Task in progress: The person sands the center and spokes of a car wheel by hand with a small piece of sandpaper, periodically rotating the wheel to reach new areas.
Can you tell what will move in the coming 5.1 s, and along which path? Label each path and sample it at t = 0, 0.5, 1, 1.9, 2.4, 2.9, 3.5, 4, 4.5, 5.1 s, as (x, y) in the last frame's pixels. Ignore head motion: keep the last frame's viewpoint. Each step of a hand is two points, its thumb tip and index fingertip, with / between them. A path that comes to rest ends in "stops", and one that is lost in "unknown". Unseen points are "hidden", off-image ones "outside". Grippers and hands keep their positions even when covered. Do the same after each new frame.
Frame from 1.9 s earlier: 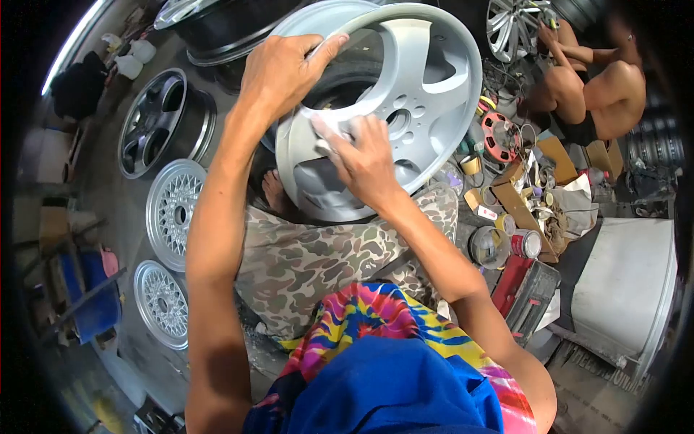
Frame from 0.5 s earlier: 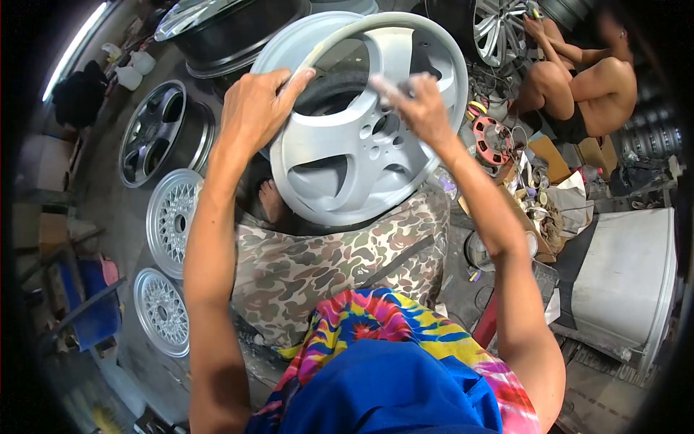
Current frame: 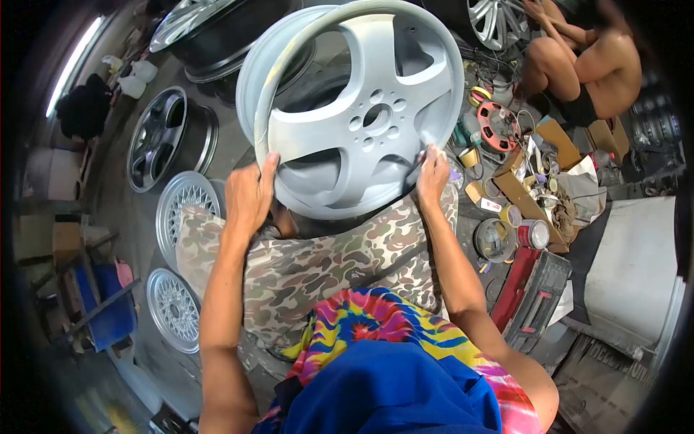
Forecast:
light gray five-spoke car wheel: (356, 111) (354, 108) (360, 107) (363, 100) (360, 102) (363, 103) (362, 104) (364, 105) (371, 107) (358, 106)
small piece of sandpaper: (425, 152) (375, 189) (376, 205) (397, 90) (400, 81) (403, 88) (406, 83) (411, 77) (417, 100) (431, 130)
left hand: (277, 152)/(265, 176) (283, 151)/(274, 177) (311, 64)/(279, 91) (340, 23)/outside (339, 20)/outside (339, 20)/outside (339, 21)/outside (341, 22)/outside (383, 103)/(385, 81) (409, 93)/(403, 56)
right hand: (429, 143)/(418, 141) (378, 172)/(365, 189) (383, 189)/(368, 192) (386, 100)/(385, 88) (391, 95)/(390, 86) (392, 98)/(391, 87) (398, 86)/(398, 79) (403, 79)/(406, 72) (436, 97)/(425, 89) (421, 121)/(422, 123)

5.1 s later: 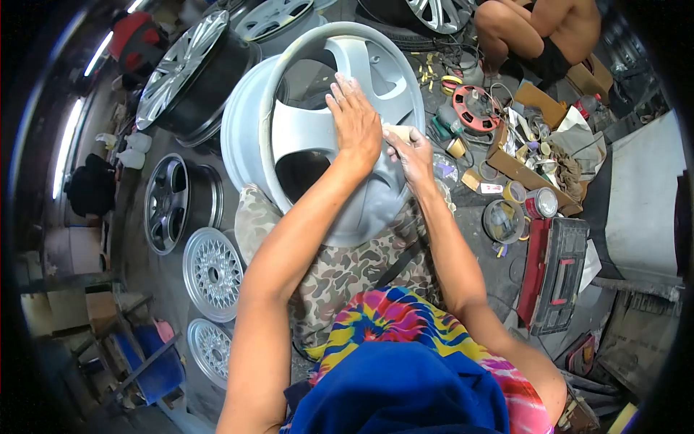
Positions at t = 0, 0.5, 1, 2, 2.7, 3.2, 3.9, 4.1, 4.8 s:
light gray five-spoke car wheel: (329, 132) (337, 130) (342, 133) (338, 131) (333, 132) stops
small piece of sandpaper: (397, 133) (385, 130) (357, 100) (359, 65) (348, 44) (335, 43) (338, 40) (354, 74) (349, 92)
left hand: (368, 107)/(353, 77) (324, 102)/(305, 109) (313, 41)/(304, 40) stops
right hand: (385, 128)/(388, 130) (385, 124)/(383, 125) (348, 95)/(351, 104) (347, 58)/(355, 71) (336, 46)/(357, 53) (324, 46)/(341, 43) (325, 41)/(344, 38) (335, 73)/(360, 76) (352, 96)/(350, 82)

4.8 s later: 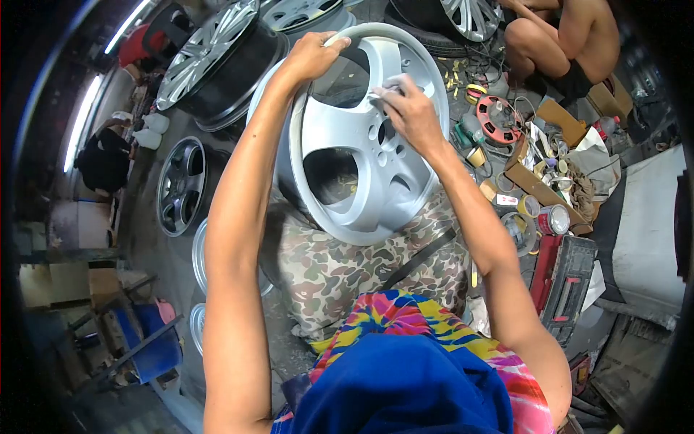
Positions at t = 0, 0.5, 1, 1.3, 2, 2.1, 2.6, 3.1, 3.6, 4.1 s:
small piece of sandpaper: (382, 92) (368, 101) (376, 106) (372, 114) (365, 114) (374, 114) (340, 108) (321, 103) (425, 164) (427, 201)
left hand: (348, 40)/(339, 36) (349, 39)/(343, 35) (346, 37)/(338, 36) (347, 39)/(340, 34) (347, 38)/(339, 34) (349, 38)/(343, 34) (349, 36)/(340, 32) (348, 38)/(342, 36) (356, 34)/(351, 22) (335, 137)/(338, 108)
right hand: (385, 96)/(383, 82) (376, 86)/(367, 104) (378, 108)/(378, 103) (370, 124)/(368, 115) (366, 130)/(358, 111) (374, 124)/(365, 109) (348, 117)/(334, 104) (327, 114)/(316, 103) (427, 159)/(426, 160) (432, 195)/(433, 195)

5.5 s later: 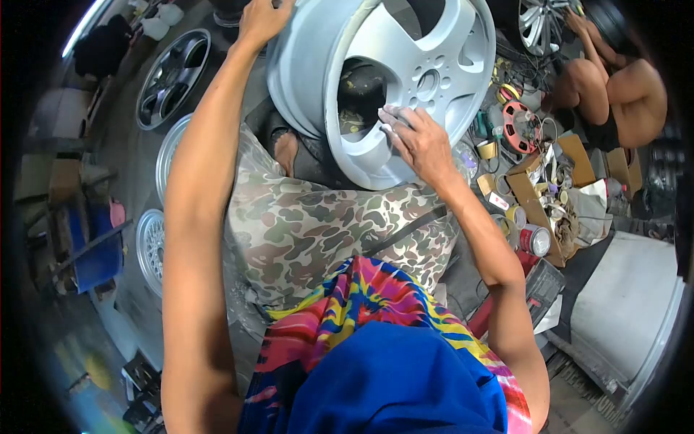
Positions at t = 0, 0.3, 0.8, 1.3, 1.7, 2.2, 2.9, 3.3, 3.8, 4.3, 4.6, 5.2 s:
small piece of sandpaper: (389, 115) (389, 108) (390, 123) (364, 165) (357, 165) (343, 149) (350, 160) (344, 152) (363, 165) (380, 150) (362, 170) (353, 163)
left hand: outside (289, 19)/(286, 34) (286, 1)/(295, 17) outside/(284, 15) outside/(278, 13) outside/(275, 15) outside/(275, 13) outside/(281, 14) outside/(280, 16) outside/(287, 18) outside/(286, 19) outside/(280, 18)
right hand: (385, 142)/(381, 135) (392, 124)/(385, 113) (390, 143)/(386, 117) (377, 186)/(369, 166) (369, 181)/(364, 175) (346, 160)/(346, 161) (367, 179)/(348, 160) (356, 167)/(346, 155) (383, 182)/(370, 163) (400, 177)/(378, 144) (378, 192)/(359, 162) (360, 181)/(348, 156)

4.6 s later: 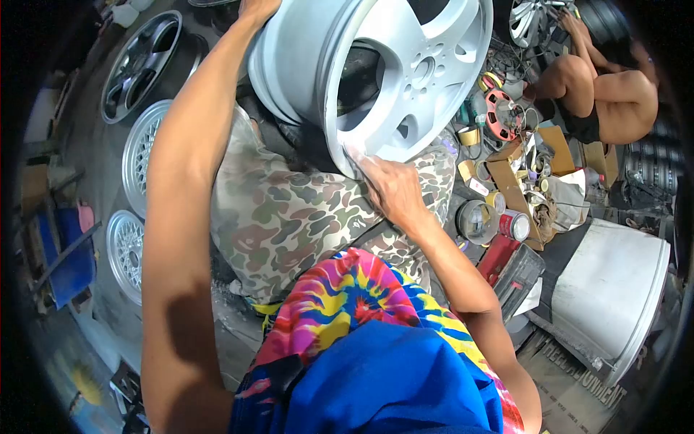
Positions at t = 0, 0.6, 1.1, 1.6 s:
small piece of sandpaper: (354, 150) (345, 142) (377, 123) (351, 151)
right hand: (368, 173)/(351, 141) (351, 161)/(341, 134) (382, 156)/(366, 132) (363, 173)/(345, 147)

